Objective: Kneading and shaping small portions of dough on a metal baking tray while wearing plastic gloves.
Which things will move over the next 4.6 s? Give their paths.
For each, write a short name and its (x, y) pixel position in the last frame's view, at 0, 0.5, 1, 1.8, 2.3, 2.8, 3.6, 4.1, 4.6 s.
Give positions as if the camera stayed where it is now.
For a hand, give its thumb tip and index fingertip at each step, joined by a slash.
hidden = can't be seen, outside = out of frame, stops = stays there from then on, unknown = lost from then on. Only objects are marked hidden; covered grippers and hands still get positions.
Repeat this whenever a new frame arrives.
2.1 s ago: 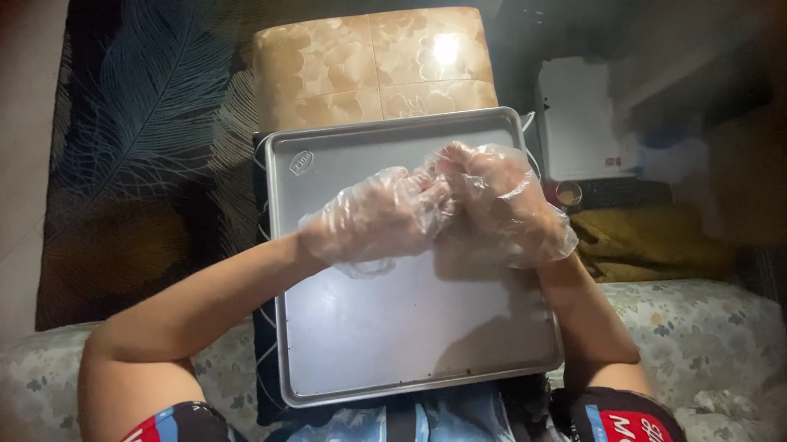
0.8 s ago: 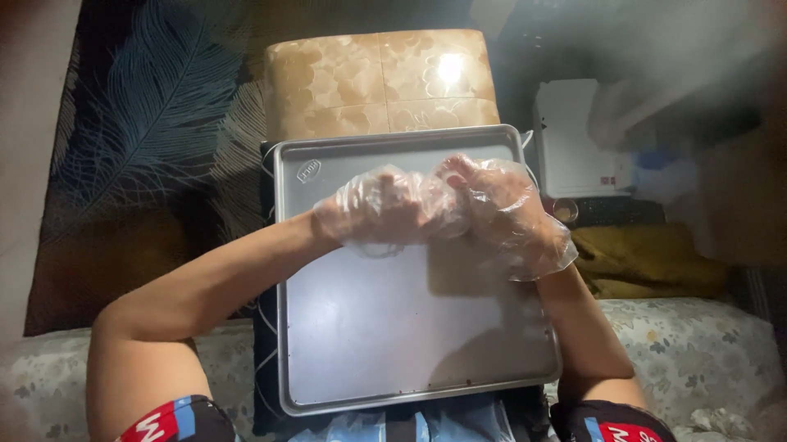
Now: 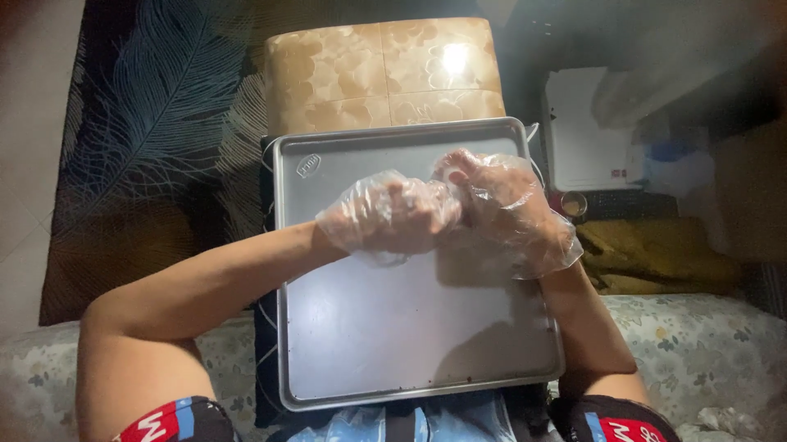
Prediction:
red dough lump: (425, 212) (411, 219) (413, 214) (415, 208) (406, 225) hidden hidden hidden hidden
left hand: (437, 192)/(439, 182) (404, 224)/(395, 220) (387, 202)/(392, 172) (374, 165)/(369, 188) (376, 163)/(371, 165) (440, 235)/(442, 213) (442, 221)/(441, 207) (438, 192)/(432, 193) (446, 246)/(434, 223)
right hand: (502, 227)/(459, 166) (451, 263)/(439, 188) (368, 239)/(375, 210) (414, 218)/(420, 208) (395, 257)/(387, 216) (555, 235)/(460, 165) (528, 233)/(448, 156) (480, 225)/(425, 161) (438, 219)/(418, 171)

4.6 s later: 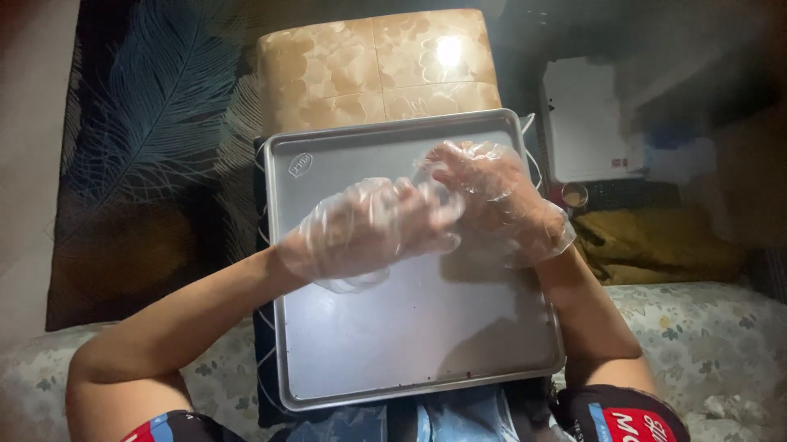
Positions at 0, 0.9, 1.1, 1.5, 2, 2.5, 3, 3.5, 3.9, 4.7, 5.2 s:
left hand: (445, 241)/(432, 217) (439, 240)/(425, 219) (418, 256)/(439, 214) (449, 237)/(449, 212) (455, 226)/(426, 208) (444, 221)/(429, 202) (453, 222)/(438, 199) (451, 207)/(423, 205) (441, 256)/(439, 208) (450, 216)/(425, 212) (427, 265)/(422, 226)
right hand: (437, 214)/(414, 165) (440, 201)/(426, 158) (439, 199)/(424, 159) (438, 188)/(420, 154) (441, 170)/(425, 142) (442, 171)/(422, 155) (449, 177)/(437, 159) (443, 178)/(426, 150) (440, 169)/(427, 150) stops

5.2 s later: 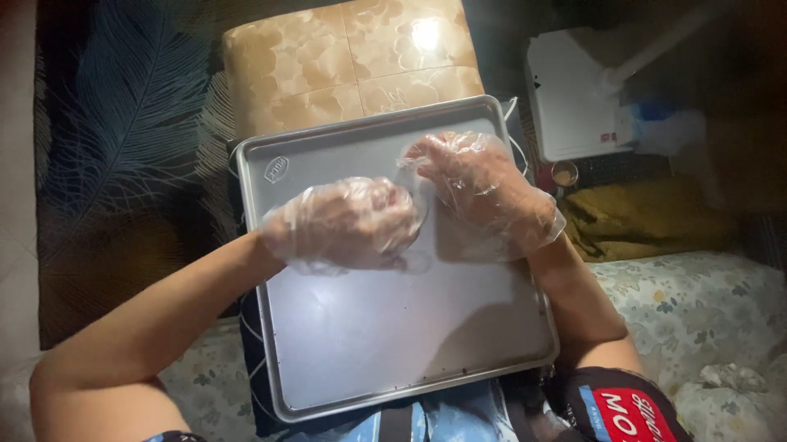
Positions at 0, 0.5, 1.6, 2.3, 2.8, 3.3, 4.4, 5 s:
red dough lump: hidden hidden hidden hidden hidden hidden (371, 220) (362, 189)
left hand: (409, 268)/(400, 229) (429, 225)/(402, 221) (409, 267)/(427, 198) (425, 223)/(416, 213) (425, 277)/(445, 196) (399, 190)/(419, 191) (310, 181)/(265, 37) (349, 187)/(337, 190)
right hand: (416, 167)/(403, 150) (414, 177)/(397, 149) (426, 179)/(406, 143) (415, 181)/(397, 136) (452, 166)/(437, 139) (460, 154)/(436, 168) (276, 220)/(268, 193) (361, 210)/(332, 162)

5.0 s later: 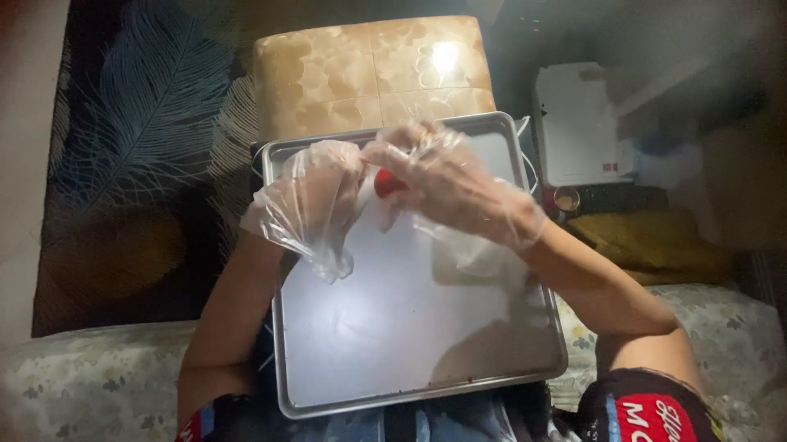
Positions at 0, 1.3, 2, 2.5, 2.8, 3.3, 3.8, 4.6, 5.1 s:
red dough lump: (391, 183) hidden hidden (386, 228) hidden hidden hidden hidden (381, 229)
left hand: (371, 186)/(358, 188) (297, 153)/(340, 153) (300, 151)/(339, 152) (300, 156)/(337, 157) (301, 154)/(335, 156) (303, 157)/(335, 159) (309, 154)/(337, 158) (312, 158)/(335, 164) (312, 159)/(331, 165)
right hand: (383, 207)/(361, 159) (352, 219)/(356, 235) (383, 239)/(398, 225) (383, 272)/(370, 224) (371, 276)/(380, 246) (375, 271)/(360, 218) (370, 252)/(371, 242) (380, 229)/(386, 222) (376, 254)/(378, 246)

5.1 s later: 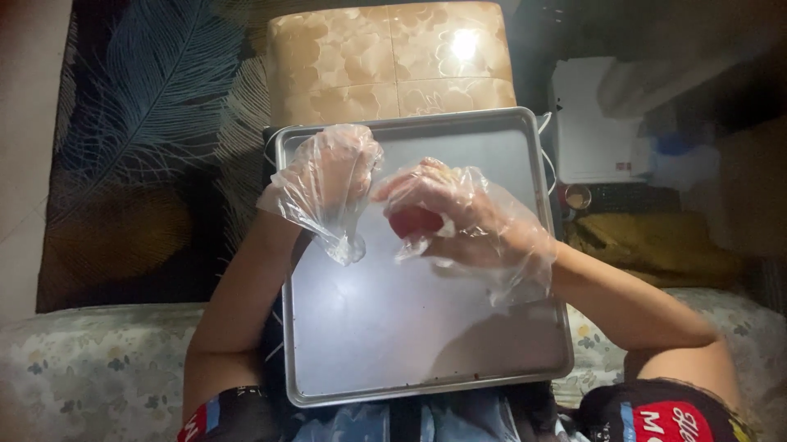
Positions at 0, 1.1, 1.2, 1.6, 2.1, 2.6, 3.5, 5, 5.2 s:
red dough lump: (416, 221) hidden hidden (402, 231) (407, 240) (396, 200) hidden hidden (428, 234)
left hand: (333, 142)/(352, 150) (339, 145)/(357, 156) (342, 145)/(358, 156) (349, 150)/(363, 159) (360, 157)/(370, 165) (368, 166)/(374, 174) (385, 173)/(385, 180) (392, 187)/(385, 192) (393, 188)/(386, 194)
right hand: (402, 245)/(404, 237) (390, 245)/(413, 240) (393, 244)/(416, 237) (388, 293)/(376, 242) (383, 258)/(404, 245) (386, 265)/(368, 209) (405, 262)/(430, 247) (398, 252)/(421, 241) (390, 259)/(421, 236)

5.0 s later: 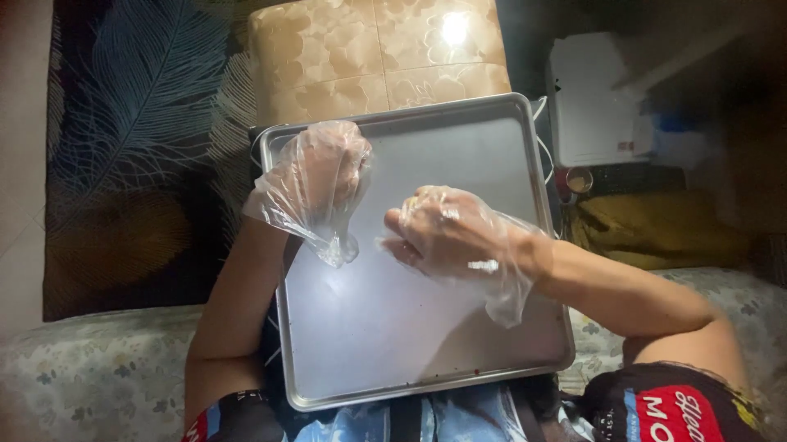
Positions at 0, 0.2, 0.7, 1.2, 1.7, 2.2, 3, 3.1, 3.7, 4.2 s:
red dough lump: hidden (418, 231) (408, 237) (399, 242) (391, 246) (395, 216) (419, 234) (420, 226) (417, 218) (414, 212)
left hand: (380, 185)/(374, 190) (381, 186)/(375, 192) (385, 187)/(377, 193) (387, 185)/(378, 193) (388, 183)/(379, 192) (389, 182)/(379, 193) (389, 174)/(378, 188) (391, 173)/(380, 187) (388, 168)/(377, 184) (386, 164)/(374, 182)
right hand: (391, 250)/(414, 238) (379, 260)/(411, 234) (378, 261)/(396, 236) (378, 273)/(402, 229) (379, 278)/(394, 242) (372, 275)/(384, 218) (390, 274)/(402, 246) (403, 279)/(407, 247) (376, 262)/(397, 236) (379, 281)/(397, 234)

